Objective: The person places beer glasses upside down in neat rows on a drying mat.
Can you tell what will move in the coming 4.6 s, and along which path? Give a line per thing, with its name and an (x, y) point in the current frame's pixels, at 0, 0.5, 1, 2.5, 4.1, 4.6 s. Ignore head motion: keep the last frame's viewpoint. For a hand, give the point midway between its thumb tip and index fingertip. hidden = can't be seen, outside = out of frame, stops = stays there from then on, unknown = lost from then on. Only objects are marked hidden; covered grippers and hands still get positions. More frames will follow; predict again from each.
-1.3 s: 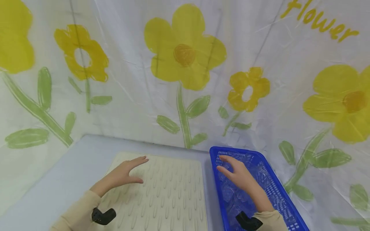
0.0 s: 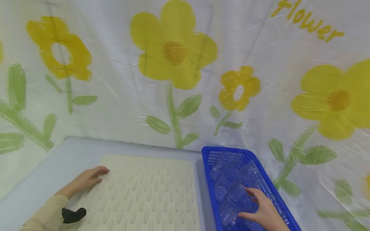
clear glass beer mug: (237, 209) (235, 206) (235, 206) (233, 189) (175, 184) (172, 181)
right hand: (239, 201) (235, 199) (235, 199) (234, 179) (177, 172) (174, 167)

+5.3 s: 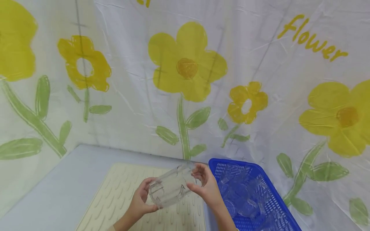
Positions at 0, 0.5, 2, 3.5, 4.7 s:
clear glass beer mug: (173, 187) (166, 187) (153, 188) (124, 164) (123, 169)
left hand: (157, 191) (153, 167) (153, 166) (119, 153) (120, 157)
right hand: (187, 174) (171, 198) (160, 203) (171, 213) (177, 215)

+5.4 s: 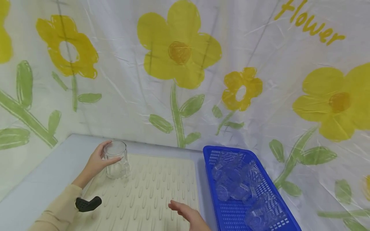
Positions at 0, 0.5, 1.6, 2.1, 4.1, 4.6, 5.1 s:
right hand: (168, 212) (187, 203) (256, 179) (276, 183) (270, 204) unknown

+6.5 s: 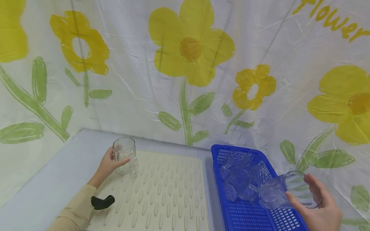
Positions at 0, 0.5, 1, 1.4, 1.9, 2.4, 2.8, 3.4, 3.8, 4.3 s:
clear glass beer mug: (284, 191) (264, 199) (233, 204) (215, 206) (201, 204) (194, 205) (191, 202) (184, 202) (181, 199) (180, 200)
left hand: (121, 152) (121, 153) (120, 160) (120, 160) (121, 159) (120, 159) (114, 161) (159, 202) (170, 207) (169, 207)
right hand: (296, 183) (277, 188) (238, 190) (215, 192) (200, 192) (194, 190) (191, 187) (183, 188) (183, 188) (189, 187)

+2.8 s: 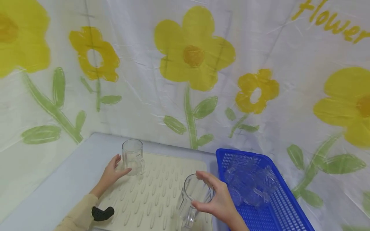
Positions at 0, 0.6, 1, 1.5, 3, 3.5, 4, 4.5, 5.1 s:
clear glass beer mug: (192, 201) (185, 200) (183, 199) (181, 199) (188, 198) (186, 195) (185, 192) (186, 193) (185, 188)
left hand: (122, 162) (162, 202) (173, 207) (171, 206) (172, 180) (176, 177) (185, 180) (186, 183) (185, 178)
right hand: (192, 187) (184, 187) (183, 187) (190, 186) (204, 207) (195, 206) (181, 205) (182, 204) (189, 203)

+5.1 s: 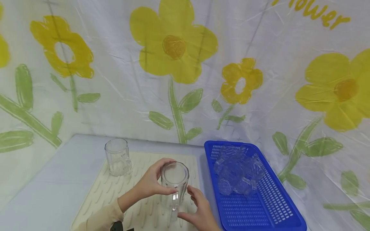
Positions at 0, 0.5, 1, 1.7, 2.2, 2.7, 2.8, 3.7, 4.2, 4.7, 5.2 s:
clear glass beer mug: (174, 185) (167, 162) (159, 151) (155, 155) stops
left hand: (174, 175) (166, 152) (158, 141) (152, 145) (153, 147) stops
right hand: (179, 199) (183, 202) (183, 210) (183, 213) (182, 214) (183, 209) (184, 208) (234, 182) (261, 165) (263, 163) (259, 166)

